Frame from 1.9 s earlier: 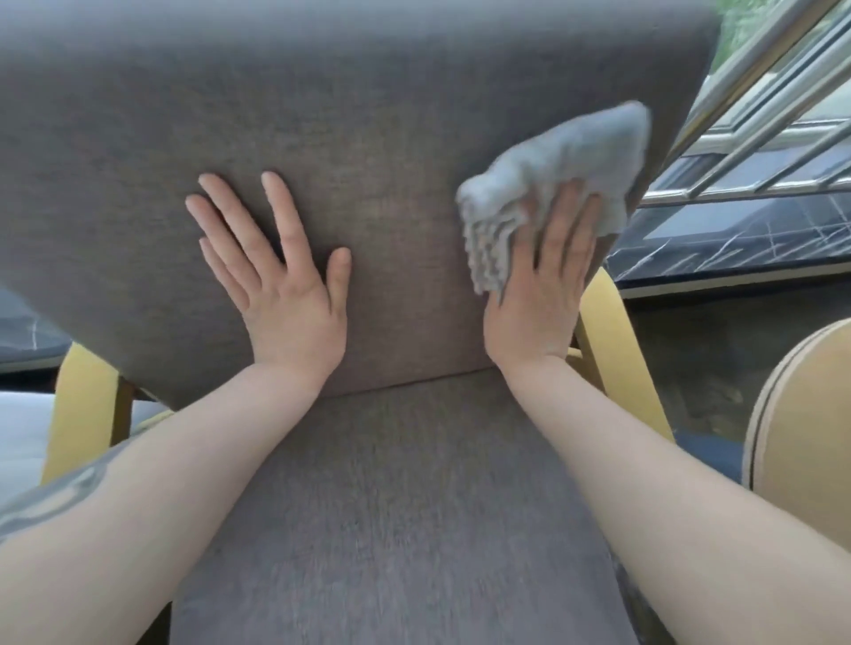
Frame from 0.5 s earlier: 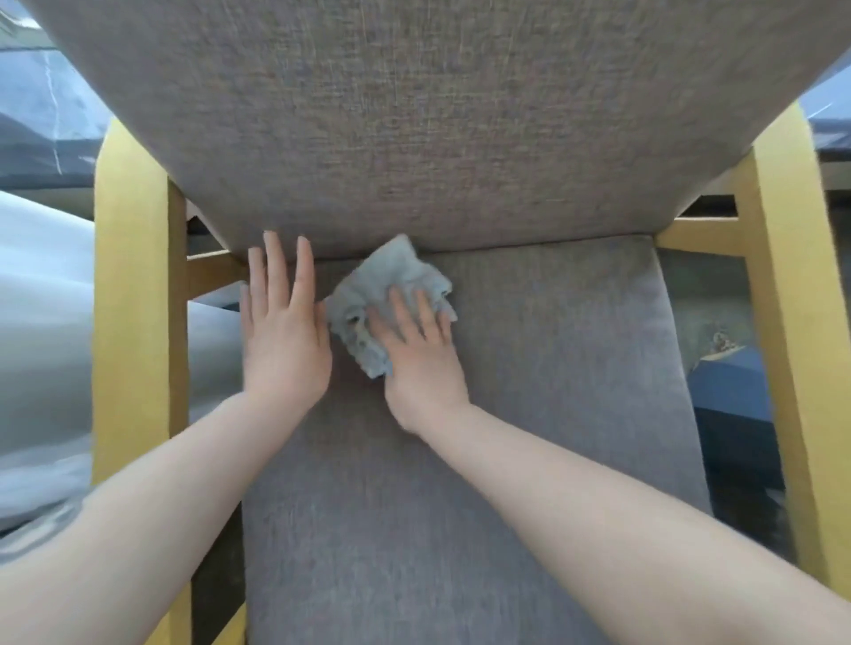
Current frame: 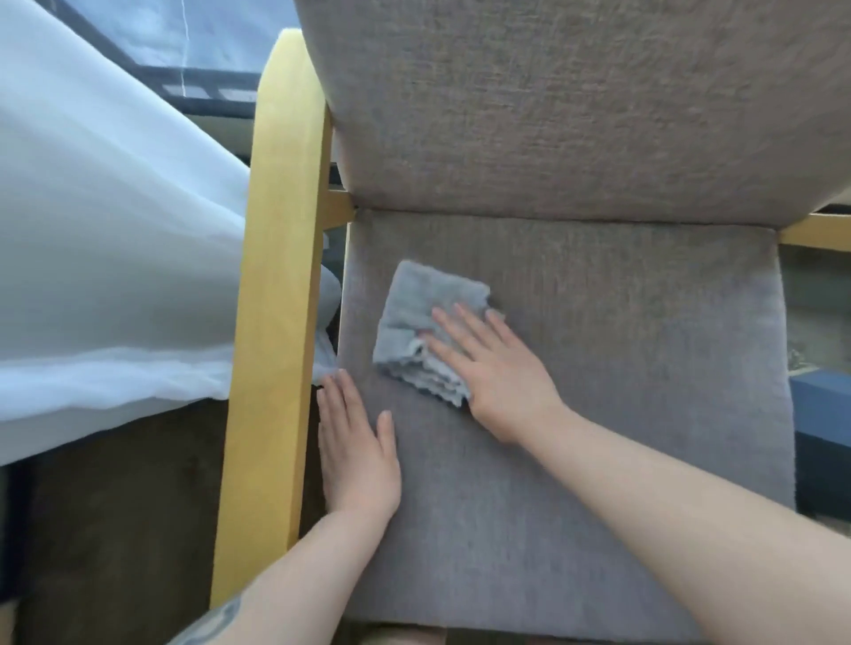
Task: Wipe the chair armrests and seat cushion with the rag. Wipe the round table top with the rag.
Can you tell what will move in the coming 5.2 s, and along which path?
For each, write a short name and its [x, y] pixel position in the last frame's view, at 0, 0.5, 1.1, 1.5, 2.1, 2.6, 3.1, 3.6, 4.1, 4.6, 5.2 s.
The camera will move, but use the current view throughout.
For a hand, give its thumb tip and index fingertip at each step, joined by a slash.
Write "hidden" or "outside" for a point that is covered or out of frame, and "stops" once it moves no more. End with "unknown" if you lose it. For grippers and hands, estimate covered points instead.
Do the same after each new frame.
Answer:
light blue-gray rag: [429, 330] [418, 374] [758, 317] [730, 395] [688, 501] [500, 541] [699, 588] outside outside outside outside
left hand: [377, 405]/[331, 367] [381, 435]/[325, 404] [552, 421]/[537, 367] [588, 424]/[578, 369] [499, 516]/[476, 465] [400, 557]/[363, 510] [453, 581]/[438, 520] outside/[761, 608] outside outside outside
right hand: [470, 372]/[431, 322] [428, 434]/[410, 372] [715, 356]/[754, 307] [670, 425]/[727, 379] [663, 565]/[693, 500] [471, 601]/[480, 533] outside/[688, 579] outside outside outside outside

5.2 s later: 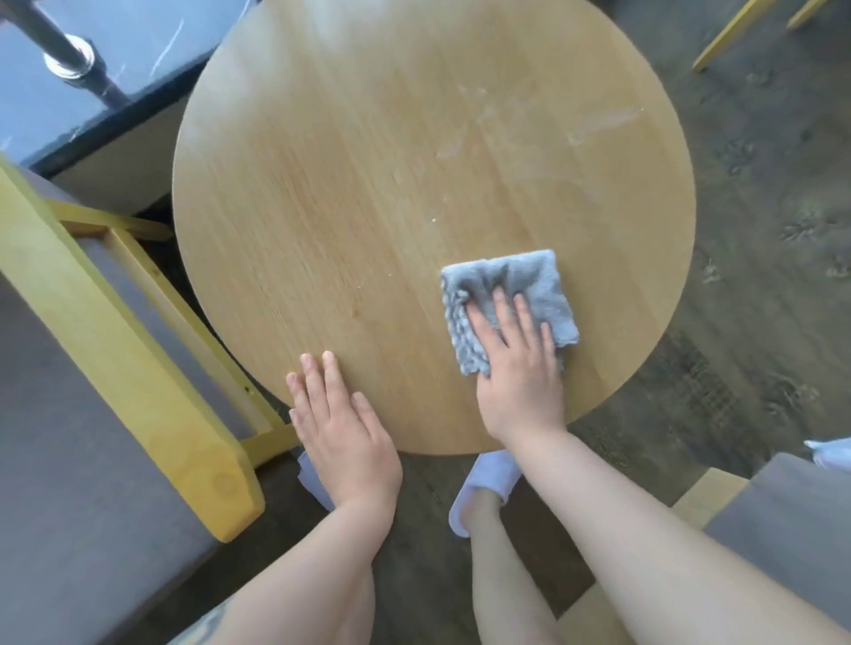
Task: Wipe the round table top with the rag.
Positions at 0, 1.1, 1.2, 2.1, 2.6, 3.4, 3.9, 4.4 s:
light blue-gray rag: [508, 309] [602, 344] [565, 370] [536, 301] [653, 269] [638, 239] [630, 168] [663, 141]
left hand: [349, 395]/[320, 356] [458, 352]/[465, 303] [456, 353]/[463, 303] [460, 356]/[461, 311] [475, 341]/[468, 302] [552, 285]/[510, 262] [544, 285]/[506, 262] [545, 282]/[502, 262]
right hand: [493, 368]/[474, 300] [577, 403]/[563, 333] [552, 430]/[527, 361] [550, 354]/[502, 305] [632, 327]/[622, 254] [647, 298]/[607, 248] [642, 222]/[600, 175] [648, 204]/[627, 144]

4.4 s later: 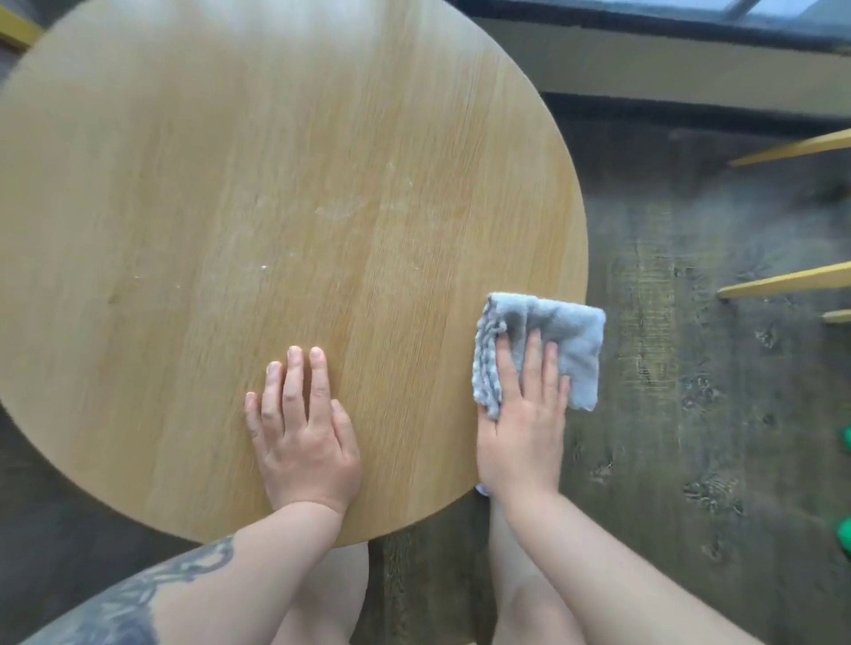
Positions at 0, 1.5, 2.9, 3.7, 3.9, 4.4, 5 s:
light blue-gray rag: [537, 351] [488, 369] [510, 311] [507, 263] [515, 130] [468, 166] [485, 44]
left hand: [328, 400]/[306, 352] [350, 373]/[308, 353] [346, 373]/[308, 357] [430, 359]/[373, 354] [426, 350]/[371, 348] [473, 266]/[451, 232] [474, 266]/[454, 230]
right hand: [490, 397]/[503, 329] [517, 422]/[455, 390] [512, 381]/[464, 321] [555, 281]/[495, 286] [529, 193]/[484, 136] [513, 211]/[451, 199] [496, 117]/[449, 55]

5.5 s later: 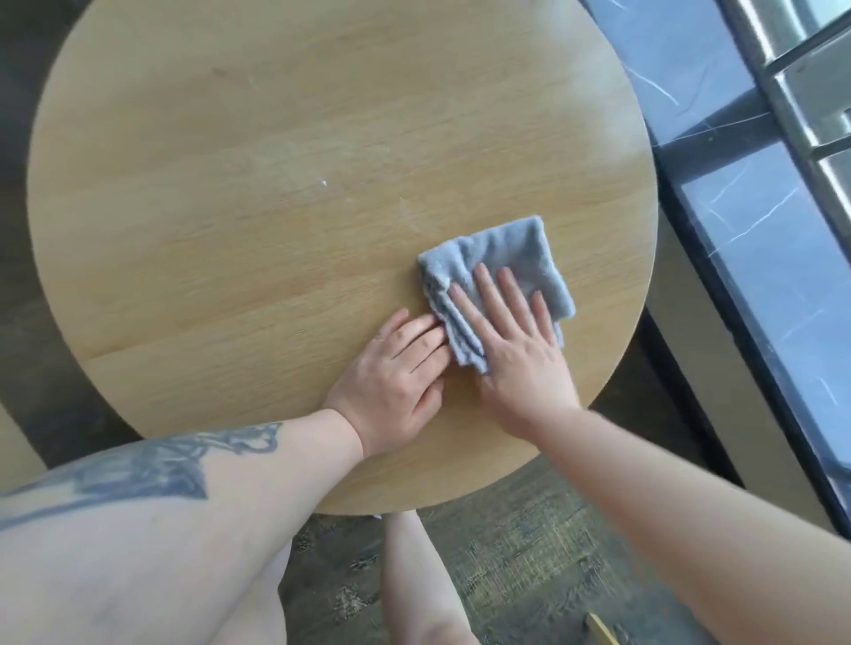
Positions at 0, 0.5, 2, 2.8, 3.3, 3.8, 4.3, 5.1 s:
light blue-gray rag: [496, 286] [534, 255] [406, 169] [244, 56] [56, 163] [315, 85] [157, 22] [197, 5]
left hand: [437, 370]/[450, 339] [364, 349]/[374, 298] [162, 279]/[137, 217] [141, 270]/[90, 238] [151, 272]/[98, 252] [111, 213]/[81, 175] [107, 132]/[68, 78] [132, 134]/[94, 75]
right hand: [480, 353]/[455, 279] [500, 304]/[507, 232] [361, 230]/[377, 146] [231, 139]/[203, 64] [90, 231]/[35, 207] [291, 159]/[283, 74] [156, 91]/[106, 28] [207, 94]/outside

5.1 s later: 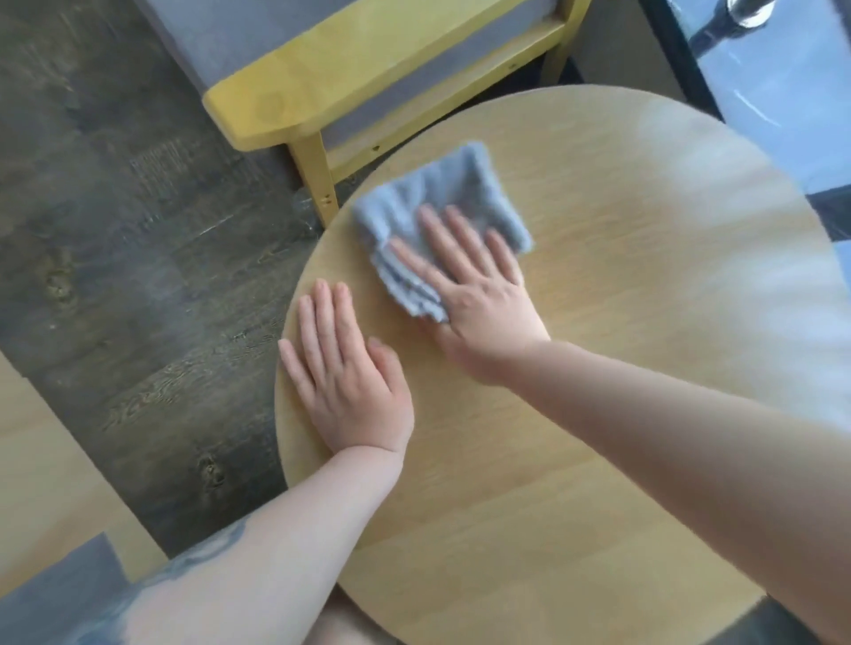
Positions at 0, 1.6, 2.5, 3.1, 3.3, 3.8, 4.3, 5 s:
light blue-gray rag: [440, 227] [695, 233] [717, 399] [821, 483] [580, 493] [608, 401] [492, 558] [441, 368]
left hand: [364, 344]/[329, 290] [496, 270]/[459, 198] [626, 336]/[639, 272] [628, 343]/[646, 285] [526, 476]/[532, 423] [427, 526]/[408, 468] [353, 504]/[356, 447] [312, 425]/[295, 365]
right hand: [438, 303]/[397, 227] [667, 295]/[670, 219] [681, 459]/[685, 382] [734, 496]/[787, 447] [573, 556]/[541, 495] [565, 441]/[575, 380] [473, 629]/[443, 558] [403, 412]/[404, 350]

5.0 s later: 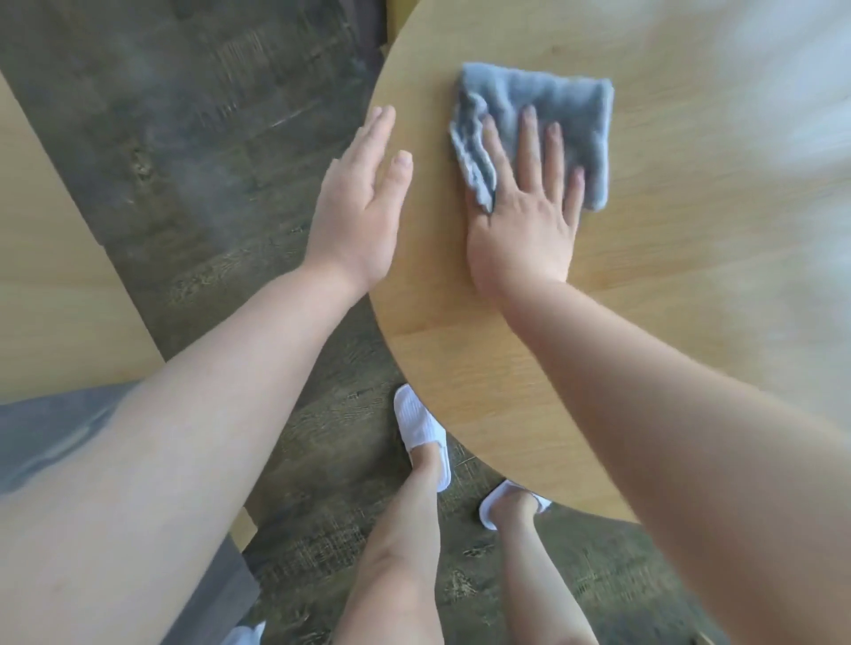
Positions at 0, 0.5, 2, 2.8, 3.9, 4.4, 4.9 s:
light blue-gray rag: [532, 136] [615, 370] outside outside [828, 138] [828, 87] outside
left hand: [400, 150]/[385, 108] [514, 308]/[509, 251] [643, 319]/[610, 259] [710, 251]/[718, 181] [718, 248]/[703, 196] [537, 71]/[537, 15] [538, 73]/[536, 15]
right hand: [482, 196]/[495, 112] [529, 382]/[584, 340] outside outside [809, 224]/[784, 147] [784, 170]/[784, 80] outside

